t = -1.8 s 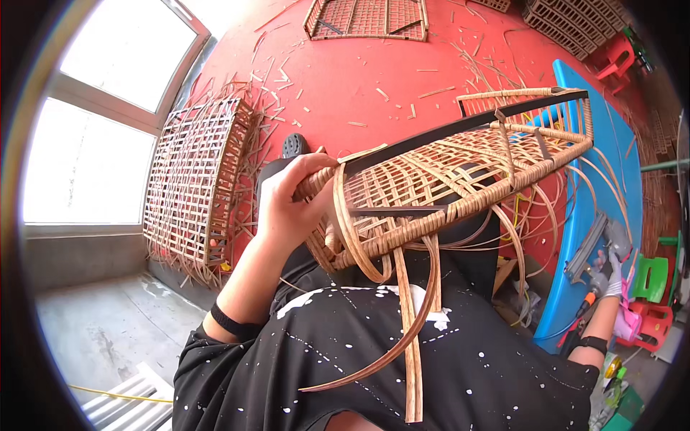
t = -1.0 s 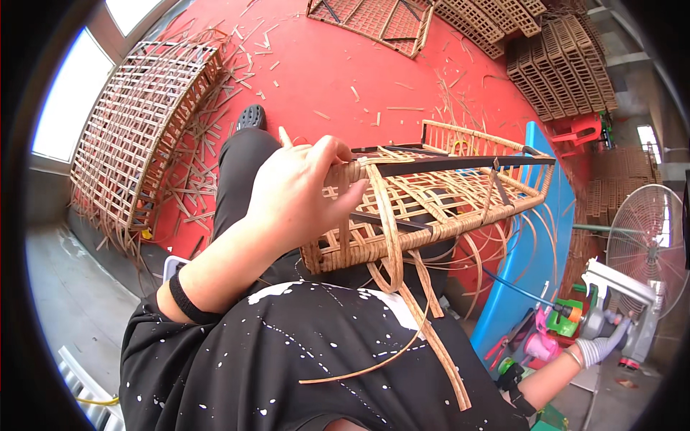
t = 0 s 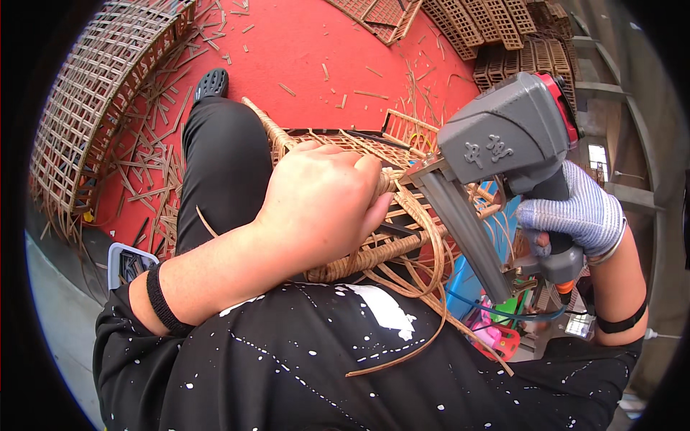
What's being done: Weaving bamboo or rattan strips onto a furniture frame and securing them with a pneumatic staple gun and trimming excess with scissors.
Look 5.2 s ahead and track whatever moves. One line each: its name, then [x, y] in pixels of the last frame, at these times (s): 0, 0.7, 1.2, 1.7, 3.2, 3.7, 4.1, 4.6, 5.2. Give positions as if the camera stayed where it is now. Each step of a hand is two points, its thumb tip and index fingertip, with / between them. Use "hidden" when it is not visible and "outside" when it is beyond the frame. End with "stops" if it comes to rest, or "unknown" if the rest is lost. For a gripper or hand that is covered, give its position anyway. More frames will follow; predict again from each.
woven rattan furniture frame: [386, 205] [392, 203] [394, 208] [395, 209] [393, 214] [394, 219] [394, 219] [394, 219] [399, 216]
gray pneumatic staple gun: [507, 164] [512, 154] [501, 154] [499, 158] [496, 155] [486, 151] [482, 148] [480, 145] [520, 174]
left hand: [378, 198]/[366, 178] [379, 196]/[361, 182] [380, 200]/[358, 192] [381, 200]/[358, 192] [380, 202]/[357, 190] [380, 204]/[356, 192] [381, 204]/[358, 192] [379, 204]/[358, 190] [371, 204]/[357, 184]
right hand: [514, 211]/[509, 205] [520, 206]/[515, 200] [513, 191]/[519, 191] [511, 191]/[505, 183] [507, 190]/[522, 204] [497, 188]/[513, 197] [494, 185]/[510, 190] [490, 180]/[516, 185] [529, 211]/[522, 209]

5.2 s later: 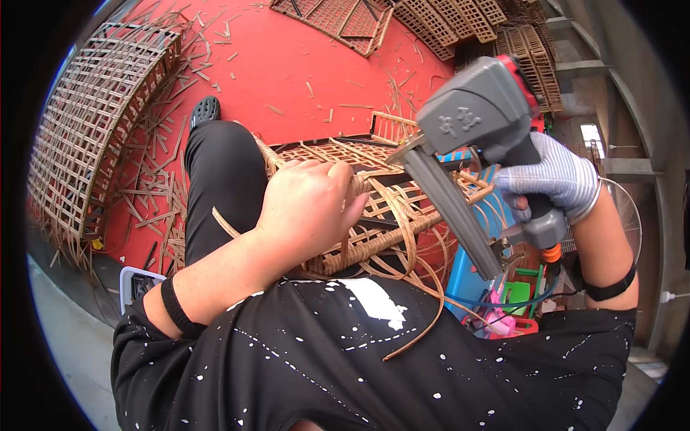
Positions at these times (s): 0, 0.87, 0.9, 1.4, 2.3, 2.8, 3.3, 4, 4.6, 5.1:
woven rattan furniture frame: [383, 205] [420, 203] [419, 203] [412, 199] [411, 186] [403, 190] [412, 194] [403, 199] [403, 200] [461, 218]
gray pneumatic staple gun: [482, 145] [481, 267] [479, 267] [465, 271] [477, 272] stops
red-handled scissors: hidden hidden hidden hidden hidden [454, 322] [454, 322] [470, 351] [466, 348] [544, 211]
left hand: [356, 198]/[341, 181] [318, 190]/[336, 161] [315, 190]/[333, 160] [324, 191]/[327, 165] [290, 146]/[280, 148] [279, 141]/[282, 124] [301, 159]/[304, 142] [305, 167]/[310, 147] [300, 164]/[306, 148] [423, 226]/[437, 172]
right hand: [495, 177]/[493, 179] [489, 268]/[479, 261] [487, 270]/[477, 261] [477, 274]/[467, 270] [484, 269]/[487, 274] [466, 310]/[460, 325] [444, 323]/[452, 335] [470, 348]/[467, 354] [471, 354]/[470, 356] [548, 233]/[537, 225]

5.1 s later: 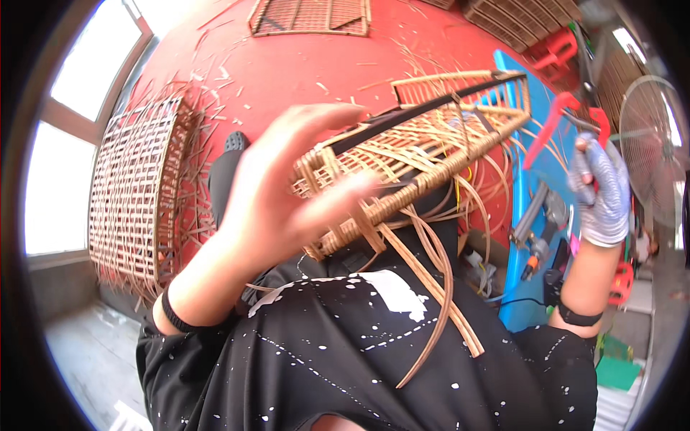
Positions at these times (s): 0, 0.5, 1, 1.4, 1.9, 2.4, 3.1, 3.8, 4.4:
woven rattan furniture frame: [415, 156] [415, 156] [415, 156] [355, 147] [353, 142] [355, 136] [356, 136] [363, 139] [363, 139]
red-handled scissors: [577, 116] [431, 71] [455, 23] [459, 89] [432, 98] [421, 87] [430, 85] [423, 90] [417, 92]
left hand: [365, 182]/[353, 117] [377, 161]/[357, 166] [280, 124]/[289, 114] [306, 142]/[309, 161] [302, 134]/[311, 147] [303, 135]/[312, 146] [311, 160]/[319, 146] [324, 180]/[326, 159] [329, 177]/[324, 152]
right hand: [591, 145]/[575, 139] [385, 186]/[347, 105] [427, 79]/[413, 39] [465, 108]/[448, 91] [447, 97]/[434, 85] [440, 82]/[421, 75] [447, 82]/[431, 74] [445, 83]/[417, 77] [435, 86]/[409, 79]

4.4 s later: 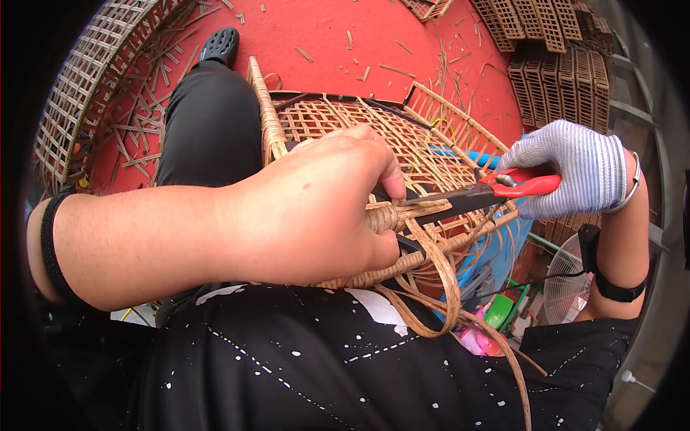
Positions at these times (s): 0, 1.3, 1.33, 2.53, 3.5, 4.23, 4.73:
woven rattan furniture frame: [410, 181] [410, 183] [410, 182] [411, 183] [414, 199] [434, 231] [444, 232]
red-handled scissors: [498, 187] [494, 185] [493, 184] [495, 191] [530, 196] [510, 266] [473, 286]
left hand: [374, 235]/[379, 190] [374, 206]/[378, 194] [373, 204]/[377, 195] [375, 197]/[375, 198] [364, 202]/[382, 191] [289, 157]/[330, 96] [326, 197]/[351, 167]
right hand: [526, 212]/[505, 172] [522, 187]/[516, 161] [521, 187]/[515, 162] [526, 201]/[522, 177] [517, 204]/[530, 193] [497, 263]/[515, 258] [464, 282]/[478, 285]

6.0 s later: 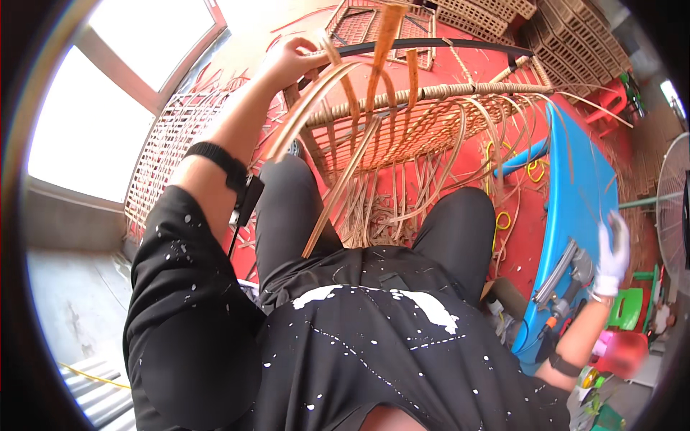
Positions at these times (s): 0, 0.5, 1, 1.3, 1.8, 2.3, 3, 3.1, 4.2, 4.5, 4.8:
woven rattan furniture frame: [415, 102] [387, 98] [378, 75] [432, 67] [458, 87] [441, 77] [436, 77] [437, 77] [439, 81] stops
left hand: [328, 57]/[313, 52] [339, 42]/[315, 34] [283, 179]/[279, 180] [326, 148]/[326, 142] [358, 122]/[352, 124] [354, 122]/[350, 129] [344, 132]/[341, 136] [346, 128]/[345, 134] [355, 129]/[351, 141] [353, 131]/[349, 143] [350, 131]/[346, 135]
right hand: [601, 232]/[610, 219] [380, 103]/[394, 80] [367, 29]/[393, 19] [496, 5]/[507, 4] [558, 13]/[569, 18] [560, 14]/[572, 22] [556, 13]/[569, 21] [555, 13]/[568, 20] [565, 11]/[577, 27] [567, 15]/[579, 30] [568, 17]/[579, 32]

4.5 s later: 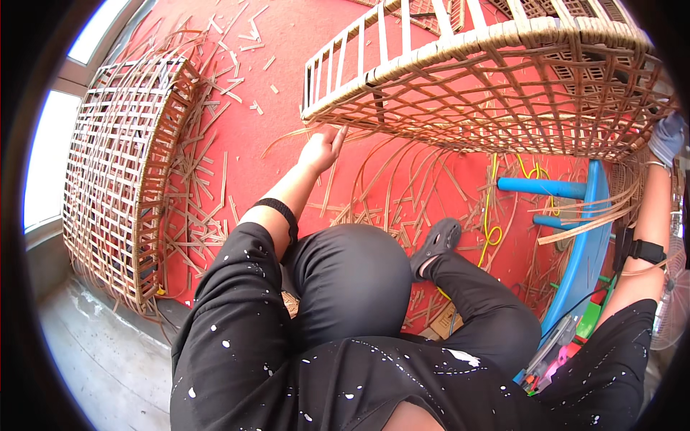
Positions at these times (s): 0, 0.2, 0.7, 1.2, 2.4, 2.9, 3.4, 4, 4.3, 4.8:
woven rattan furniture frame: [485, 86] [481, 87] [481, 89] [480, 88] [505, 235] [463, 333] [466, 301] [472, 310] [482, 341] [467, 331]
left hand: [346, 129]/[336, 141] [341, 129]/[333, 131] [308, 131]/[302, 132] [316, 141]/[312, 143] [327, 344]/[291, 324] [319, 375]/[330, 387] [302, 360]/[306, 356] [314, 363]/[314, 356] [325, 387]/[333, 392] [264, 404]/[261, 398]
right hand: [666, 102]/[661, 112] [665, 103]/[661, 113] [662, 103]/[658, 113] [661, 104]/[659, 113] [436, 307]/[480, 251] [411, 341]/[430, 322] [399, 349]/[415, 319] [409, 349]/[418, 327] [428, 367]/[429, 362] [408, 380]/[407, 381]

